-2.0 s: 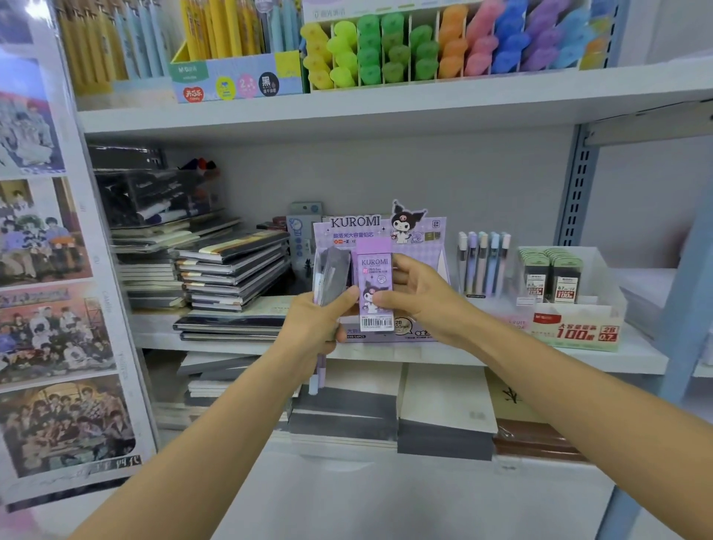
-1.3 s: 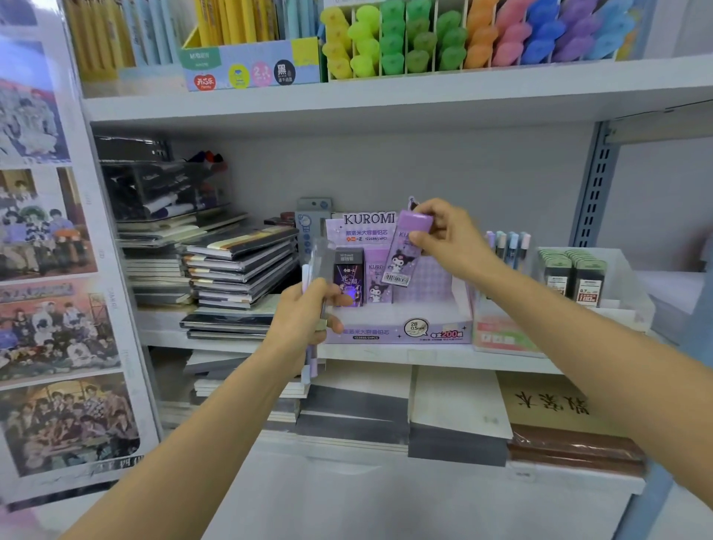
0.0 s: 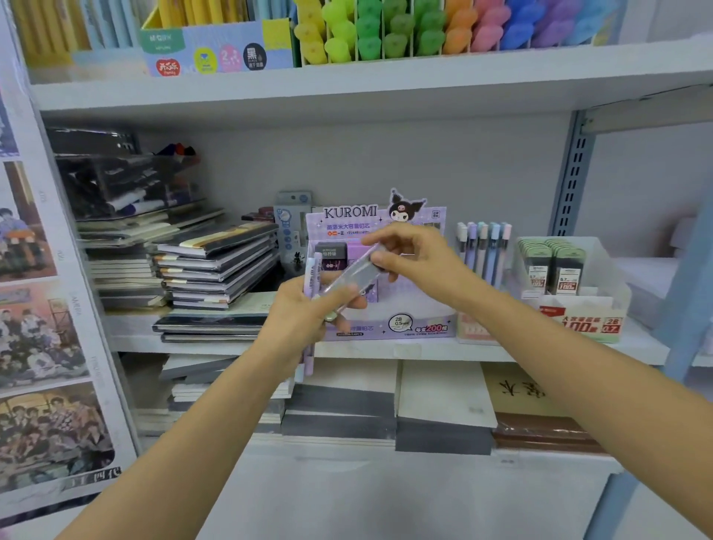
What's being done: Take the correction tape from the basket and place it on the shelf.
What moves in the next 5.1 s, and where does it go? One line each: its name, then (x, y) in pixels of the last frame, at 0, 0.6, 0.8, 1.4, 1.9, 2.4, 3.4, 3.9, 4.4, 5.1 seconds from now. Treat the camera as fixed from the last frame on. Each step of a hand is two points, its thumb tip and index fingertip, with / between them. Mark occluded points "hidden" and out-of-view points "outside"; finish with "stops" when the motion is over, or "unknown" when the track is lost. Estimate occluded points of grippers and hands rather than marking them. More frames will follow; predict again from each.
green-capped grey case: (354, 279) (484, 258) (557, 274) (588, 255) (569, 258) (547, 278) (557, 279) (563, 279) stops
lavender pen: (311, 317) (430, 287) (492, 262) (516, 289) (513, 283) (517, 282) (501, 276) (512, 221) (505, 228) (477, 258)
blue and lilac pen: (306, 306) (408, 267) (470, 259) (495, 281) (490, 293) (486, 305) (421, 259) (434, 260) (424, 275) (440, 277)
left hand: (353, 283)/(352, 282) (456, 247)/(452, 262) (525, 256)/(517, 274) (510, 251)/(537, 267) (512, 266)/(533, 279) (516, 271)/(534, 286) (468, 238)/(464, 250) (477, 263)/(476, 264) (424, 256)/(449, 261) (450, 261)/(462, 262)
right hand: (374, 254)/(363, 242) (505, 257)/(491, 269) (531, 251)/(508, 231) (585, 237)/(584, 224) (573, 236)/(577, 225) (542, 264)/(539, 249) (477, 271)/(468, 251) (519, 193)/(514, 182) (518, 196)/(510, 198) (470, 234)/(473, 230)

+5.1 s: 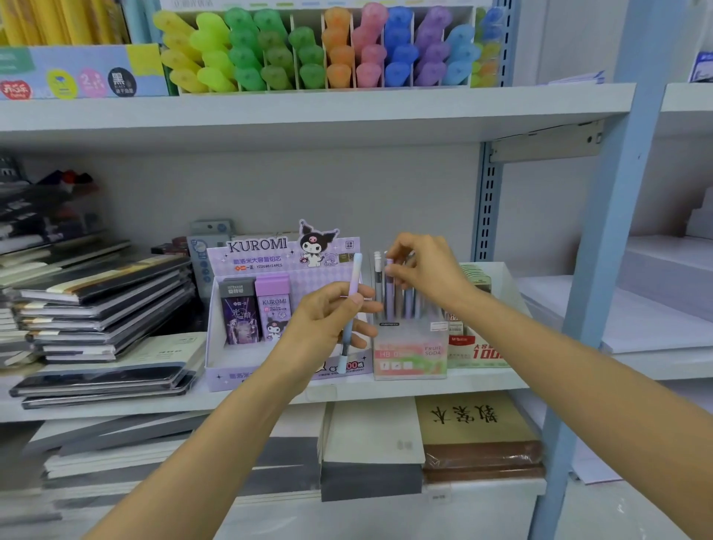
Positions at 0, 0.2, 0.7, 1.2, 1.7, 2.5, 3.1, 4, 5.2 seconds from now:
blue and lilac pen: (350, 312) (349, 310) (354, 267) (379, 291) (408, 272) (405, 280) (394, 284) stops
left hand: (357, 295)/(371, 295) (357, 294)/(371, 291) (333, 277)/(339, 273) (371, 271)/(380, 254) (381, 338)/(390, 314) (373, 339)/(389, 307) (368, 358)/(381, 315) outside outside
right hand: (385, 263)/(388, 259) (385, 236)/(381, 235) (410, 264)/(405, 257) (384, 244)/(370, 233) (426, 231)/(418, 229) (410, 250)/(401, 251) (400, 259)/(394, 253) outside outside

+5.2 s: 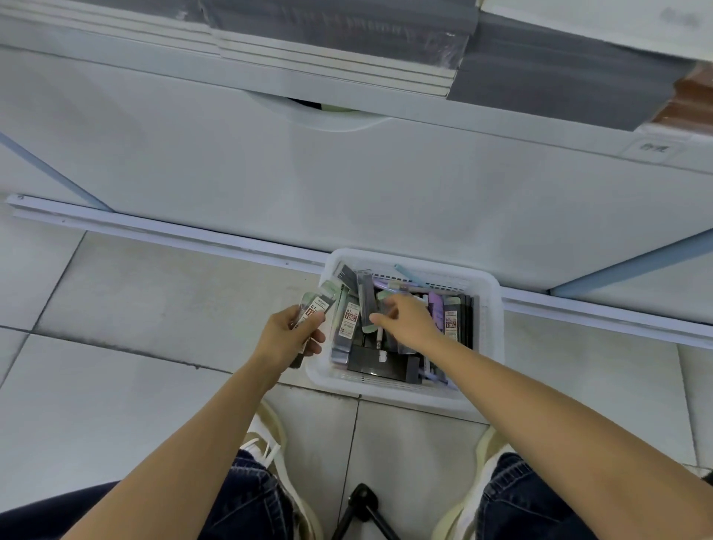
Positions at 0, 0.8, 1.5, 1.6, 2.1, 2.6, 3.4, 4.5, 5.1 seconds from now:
green-capped grey case: (309, 324) (308, 312) (288, 232) (270, 204) hidden hidden hidden hidden hidden
green-capped grey case: (385, 308) (322, 308) (301, 215) (290, 183) hidden hidden hidden hidden hidden
black printed case: (384, 364) (380, 366) (365, 212) (368, 187) hidden hidden hidden hidden hidden
left hand: (323, 311)/(322, 320) (327, 311)/(323, 322) (316, 193)/(328, 212) (309, 153)/(322, 184) unknown
right hand: (370, 316)/(384, 308) (386, 368)/(386, 344) (397, 242)/(372, 186) (407, 213)/(379, 158) unknown

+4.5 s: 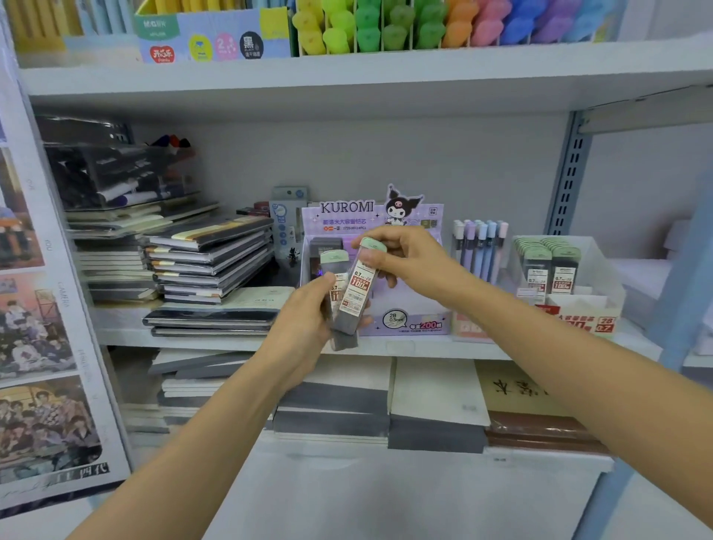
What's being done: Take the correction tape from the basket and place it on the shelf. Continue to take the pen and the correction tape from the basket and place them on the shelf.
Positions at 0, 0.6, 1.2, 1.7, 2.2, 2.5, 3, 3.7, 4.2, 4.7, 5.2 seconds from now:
green-capped grey case: (336, 289) (517, 277) (518, 273) (525, 282) (567, 241) (546, 278) (539, 282) stops
green-capped grey case: (358, 286) (621, 240) (580, 260) (574, 282) (574, 282) hidden hidden hidden hidden hidden hidden
left hand: (334, 275)/(361, 280) (517, 257)/(515, 251) (521, 252)/(524, 244) (532, 261)/(515, 259) (520, 310)/(525, 280) (514, 321)/(521, 282) (483, 402)/(495, 378) outside outside outside outside
right hand: (360, 254)/(350, 249) (622, 208)/(604, 208) (565, 236)/(554, 231) (554, 233)/(533, 225) (598, 207)/(591, 201) (557, 248)/(549, 238) (535, 345)/(524, 335) outside outside outside outside

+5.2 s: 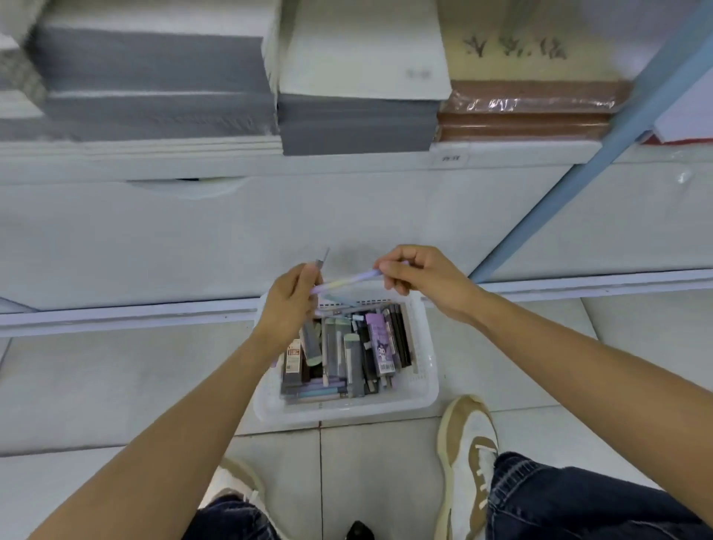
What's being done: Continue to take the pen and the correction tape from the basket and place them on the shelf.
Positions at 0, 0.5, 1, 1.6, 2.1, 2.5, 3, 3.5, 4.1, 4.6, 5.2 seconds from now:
purple and yellow pen: (354, 278) outside hidden outside outside outside stops
grey pen: (315, 278) outside hidden hidden hidden hidden hidden outside outside outside outside
purple gradient pen: hidden (173, 157) hidden outside outside outside outside hidden hidden hidden hidden
left hand: (316, 268)/(316, 292) outside unknown
right hand: (383, 268)/(376, 271) outside unknown

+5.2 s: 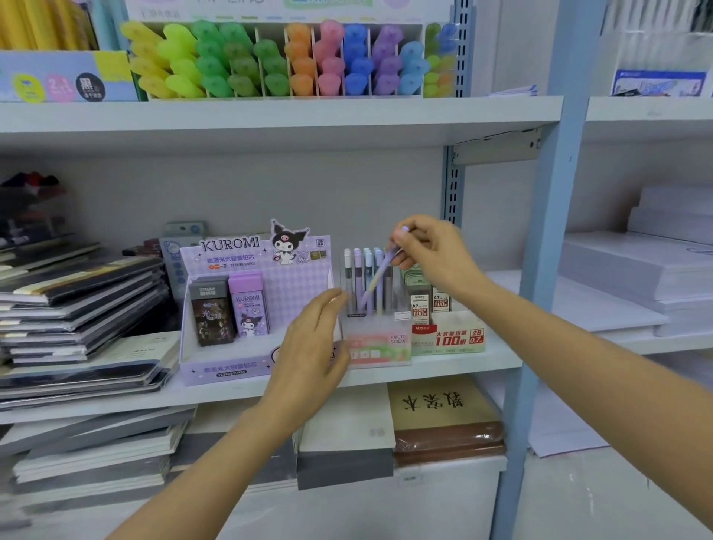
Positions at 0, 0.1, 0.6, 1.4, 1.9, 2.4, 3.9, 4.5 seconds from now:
purple gradient pen: (381, 271) (367, 276) (354, 280) (354, 294) hidden hidden hidden hidden
left hand: (345, 342)/(348, 296) (342, 346)/(348, 296) (335, 358)/(344, 298) outside outside outside outside outside
right hand: (397, 233)/(393, 242) (380, 243)/(376, 250) (352, 254)/(353, 249) (308, 534)/(305, 538) outside outside outside outside

